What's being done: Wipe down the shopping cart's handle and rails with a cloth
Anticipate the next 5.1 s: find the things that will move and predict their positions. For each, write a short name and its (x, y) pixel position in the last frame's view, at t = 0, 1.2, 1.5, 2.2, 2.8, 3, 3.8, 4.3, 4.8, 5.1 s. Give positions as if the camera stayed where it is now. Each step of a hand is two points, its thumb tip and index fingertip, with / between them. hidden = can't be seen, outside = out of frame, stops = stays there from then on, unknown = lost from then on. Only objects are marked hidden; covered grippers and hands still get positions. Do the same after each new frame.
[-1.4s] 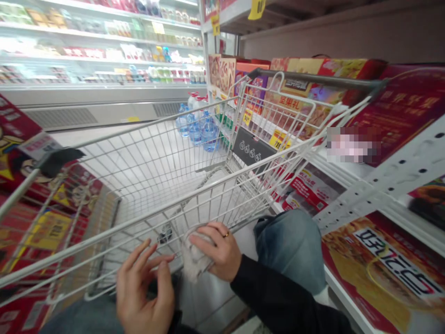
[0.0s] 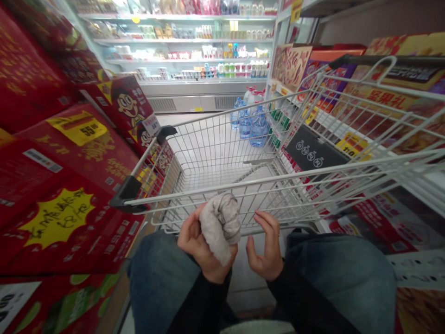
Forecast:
light grey cloth: (221, 225) (227, 226) (218, 223) (210, 226) (182, 222) (198, 227) (171, 227) (158, 229) (154, 231) (175, 242)
left hand: (231, 225)/(200, 211) (224, 230)/(225, 214) (215, 228)/(212, 211) (207, 233)/(207, 216) (187, 231)/(174, 213) (195, 236)/(193, 217) (178, 236)/(159, 221) (167, 235)/(145, 220) (162, 234)/(142, 223) (176, 245)/(166, 234)
right hand: (252, 238)/(254, 218) (260, 225)/(250, 201) (258, 228)/(250, 202) (255, 226)/(250, 203) (254, 224)/(249, 204) stops

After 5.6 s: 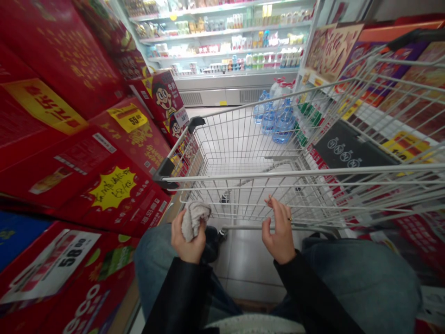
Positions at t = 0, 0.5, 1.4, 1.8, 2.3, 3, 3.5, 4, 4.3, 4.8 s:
light grey cloth: (194, 218) (215, 221) (231, 213) (240, 211) (247, 213) (257, 210) (265, 212) (270, 213) (272, 219) (276, 220)
left hand: (203, 219)/(188, 210) (213, 225)/(207, 211) (230, 219)/(228, 203) (236, 220)/(237, 202) (242, 220)/(246, 204) (254, 216)/(258, 203) (261, 216)/(263, 202) (267, 218)/(270, 205) (269, 222)/(274, 211) (269, 225)/(278, 212)
right hand: (270, 218)/(269, 197) (280, 225)/(273, 213) (270, 224)/(268, 204) (285, 225)/(288, 209) (285, 222)/(290, 204) (287, 223)/(290, 205) (287, 223)/(290, 206) (287, 223)/(291, 205) (291, 217)/(289, 206) (293, 217)/(289, 206)

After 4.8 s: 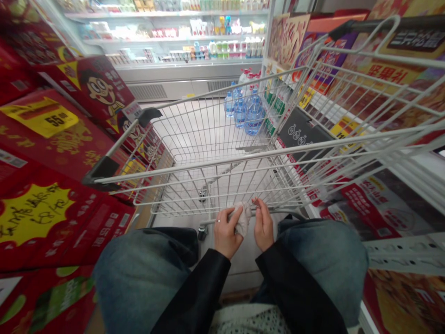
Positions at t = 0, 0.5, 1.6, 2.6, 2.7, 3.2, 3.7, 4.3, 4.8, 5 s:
light grey cloth: (242, 217) (245, 214) (256, 213) (248, 217) (251, 213) (255, 213) (258, 213) (254, 219) (257, 217) (272, 212)
left hand: (236, 223)/(243, 209) (243, 219)/(247, 206) (238, 216)/(233, 197) (234, 218)/(235, 202) (234, 218)/(235, 202) (235, 209)/(235, 204) stops
right hand: (259, 211)/(255, 200) (261, 208)/(255, 201) (255, 217)/(258, 204) (249, 217)/(252, 203) (252, 215)/(257, 201) (255, 215)/(258, 201) (258, 215)/(261, 202) (256, 218)/(255, 205) (258, 216)/(260, 205) (274, 212)/(276, 201)

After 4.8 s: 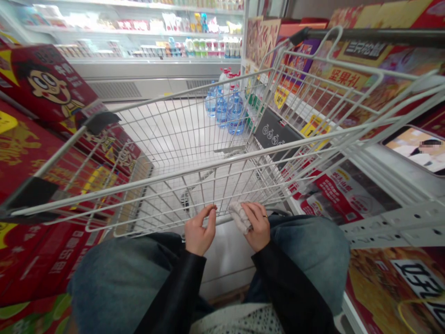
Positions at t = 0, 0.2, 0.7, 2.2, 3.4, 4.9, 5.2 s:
light grey cloth: (239, 216) (252, 210) (254, 209) (261, 209) stops
right hand: (240, 215)/(241, 204) (254, 210)/(255, 199) (257, 209)/(257, 198) (264, 211)/(264, 199) (264, 212)/(263, 199) (266, 208)/(266, 196) (265, 213)/(264, 198)

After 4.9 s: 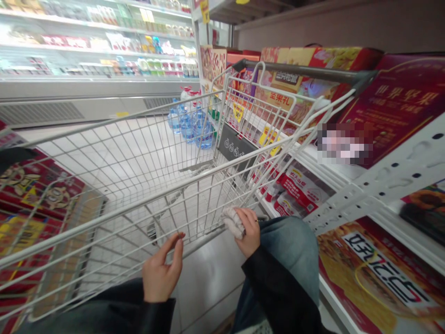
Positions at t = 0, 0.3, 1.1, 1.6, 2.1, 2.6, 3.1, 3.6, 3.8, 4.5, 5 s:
light grey cloth: (233, 222) (232, 223) (248, 214) (247, 216) (258, 209) (258, 208) (255, 210) (253, 212) (263, 202) (256, 210) (257, 211)
right hand: (236, 222)/(234, 210) (237, 226)/(233, 212) (251, 220)/(251, 205) (250, 221)/(251, 207) (258, 214)/(263, 202) (258, 212)/(261, 200) (255, 214)/(257, 202) (254, 214)/(257, 204) (261, 206)/(269, 196) (256, 210)/(262, 203) (254, 209)/(260, 202)

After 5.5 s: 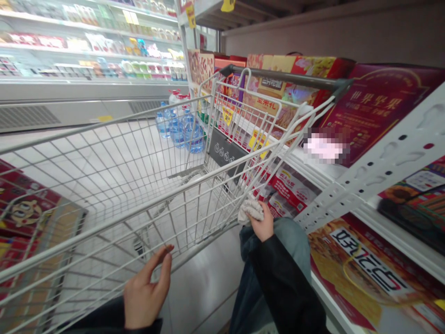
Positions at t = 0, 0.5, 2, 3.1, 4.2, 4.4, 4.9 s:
light grey cloth: (251, 210) (250, 210) (254, 206) (249, 213) (252, 208) (260, 200) (263, 199)
right hand: (248, 209)/(255, 202) (247, 210)/(254, 203) (251, 208)/(258, 198) (248, 212)/(253, 204) (250, 210)/(255, 201) (258, 203)/(264, 192) (257, 200)/(265, 190)

